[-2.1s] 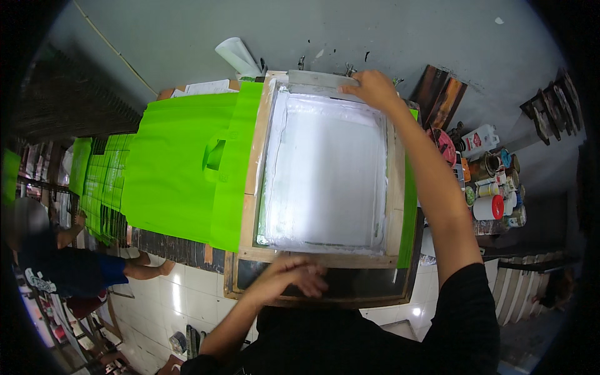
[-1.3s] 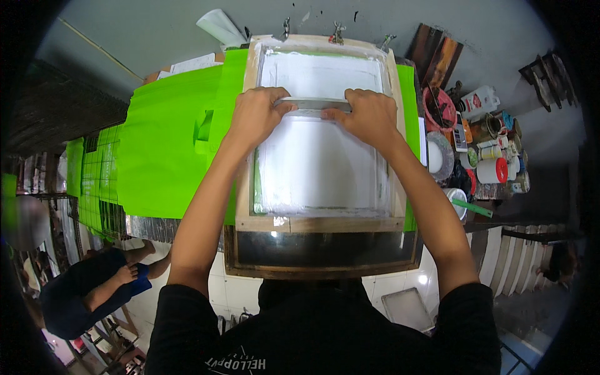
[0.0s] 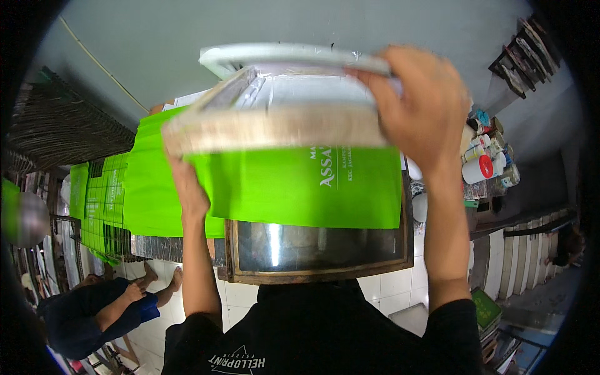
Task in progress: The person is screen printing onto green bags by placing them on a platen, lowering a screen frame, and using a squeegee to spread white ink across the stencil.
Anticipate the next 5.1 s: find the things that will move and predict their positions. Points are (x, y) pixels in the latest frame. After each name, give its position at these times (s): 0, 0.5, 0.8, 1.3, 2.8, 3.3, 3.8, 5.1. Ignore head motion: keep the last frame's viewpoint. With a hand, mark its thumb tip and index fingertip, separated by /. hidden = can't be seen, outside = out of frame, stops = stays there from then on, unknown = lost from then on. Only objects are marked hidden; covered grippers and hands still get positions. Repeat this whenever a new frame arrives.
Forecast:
ink-stained squeegee: (300, 58) hidden hidden hidden hidden hidden hidden (302, 156)
wooden screen printing frame: (295, 101) (308, 28) (330, 27) (328, 22) hidden hidden (300, 29) (308, 150)
green fabric bag: (305, 173) (241, 174) (161, 196) (110, 188) stops
green fabric bag: (155, 183) (155, 183) (155, 183) (173, 185) (307, 165) (304, 164) (301, 162) (223, 158)
left hand: (213, 156)/(173, 131) (152, 179)/(149, 184) (183, 207)/(170, 186) (168, 208)/(174, 201) (379, 131)/(351, 91) (380, 129)/(351, 90) (382, 115)/(350, 79) (306, 242)/(307, 253)
right hand: (367, 81)/(378, 69) outside outside outside unknown

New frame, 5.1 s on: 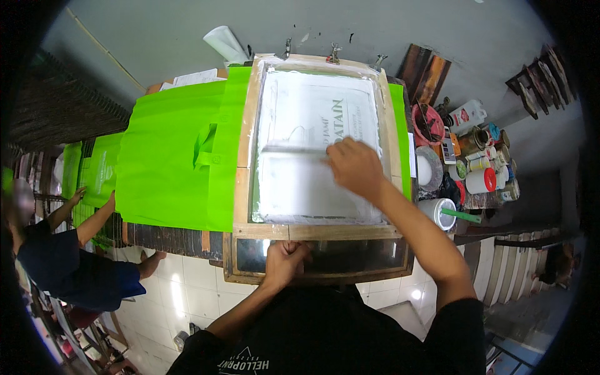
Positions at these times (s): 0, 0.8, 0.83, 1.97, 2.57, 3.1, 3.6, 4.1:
ink-stained squeegee: (314, 153) (315, 73) (313, 73) (317, 217) (348, 39) hidden hidden hidden
wooden screen printing frame: (319, 145) (319, 146) (319, 146) (319, 146) (313, 87) (363, 20) (364, 21) (368, 24)
green fabric bag: (223, 155) (223, 155) (223, 155) (223, 155) (223, 155) (234, 173) (206, 157) (206, 157)
left hand: (310, 244)/(309, 255) (300, 106)/(299, 96) (297, 89)/(294, 74) (279, 236)/(269, 204) (223, 138)/(174, 113) (145, 159)/(145, 158) (222, 224)/(223, 203) (146, 174)/(152, 169)
right hand: (327, 161)/(336, 158) (317, 84)/(340, 75) (315, 86)/(338, 77) (332, 226)/(339, 219) (416, 83)/(426, 67) outside outside outside

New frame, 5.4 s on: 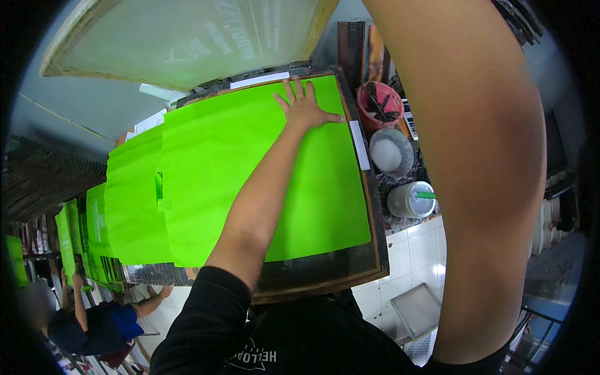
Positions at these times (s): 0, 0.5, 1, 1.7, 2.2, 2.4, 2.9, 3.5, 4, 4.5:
ink-stained squeegee: hidden hidden hidden (252, 219) (252, 207) (245, 142) (236, 83) (236, 128) (246, 223) (256, 239)
wooden screen printing frame: hidden hidden (195, 42) (256, 162) (256, 160) (259, 161) (253, 167) stops
green fabric bag: (267, 173) (265, 171) (261, 171) (179, 192) stops
left hand: (340, 123)/(306, 81) (343, 119)/(306, 78) (338, 102)/(298, 69) (263, 256)/(267, 266) (263, 258)/(263, 272) (264, 264)/(266, 270) (236, 233)/(248, 226) (218, 137)/(215, 131) (226, 230)/(223, 222) (227, 262)/(178, 238)

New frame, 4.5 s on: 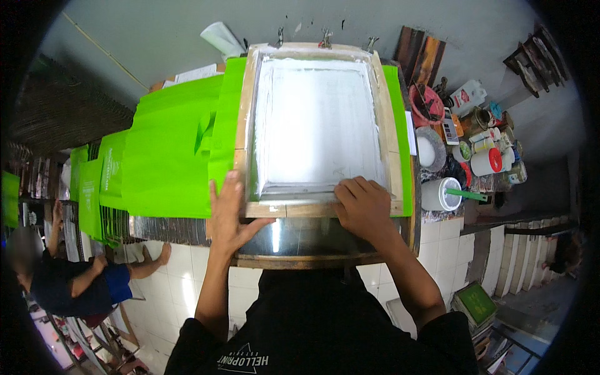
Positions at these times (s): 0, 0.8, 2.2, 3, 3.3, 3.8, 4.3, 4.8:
ink-stained squeegee: (314, 195) hidden hidden hidden hidden hidden hidden (319, 125)
wooden screen printing frame: (317, 129) (333, 1) (338, 5) outside outside outside outside (323, 111)
green fabric bag: (223, 136) (282, 140) (56, 168) (56, 168) (56, 168) (56, 168) (56, 168) hidden
green fabric bag: (169, 150) (169, 150) (180, 155) (297, 155) (303, 148) (303, 145) (302, 145) (227, 140)
left hand: (270, 217)/(234, 177) (191, 141)/(186, 141) (162, 190)/(173, 179) (379, 123)/(364, 85) (390, 115)/(363, 72) (395, 113)/(365, 70) (394, 107)/(364, 65) (294, 193)/(302, 207)
right hand: (336, 201)/(341, 192) outside outside outside outside unknown

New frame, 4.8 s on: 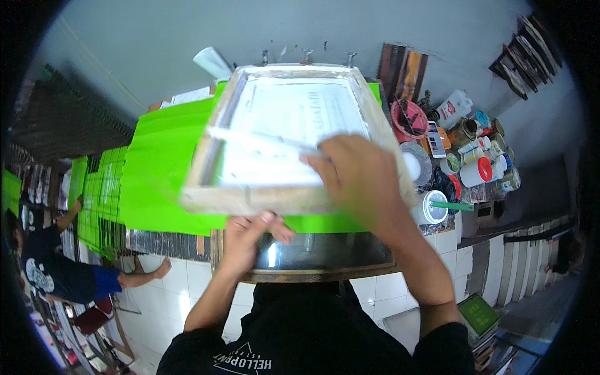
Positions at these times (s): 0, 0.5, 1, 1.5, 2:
ink-stained squeegee: (286, 145) (290, 199) (294, 110) (294, 77) (289, 101)
wooden screen printing frame: (298, 131) (296, 146) (302, 150) (296, 148) (296, 148)
left hand: (269, 210)/(279, 223) (290, 233)/(288, 249) (286, 245)/(291, 246) (275, 143)/(279, 134) (275, 103)/(269, 98)
right hand: (307, 162)/(326, 159) (303, 205)/(320, 196) (301, 117)/(313, 109) (302, 84)/(319, 71) (295, 110)/(319, 101)

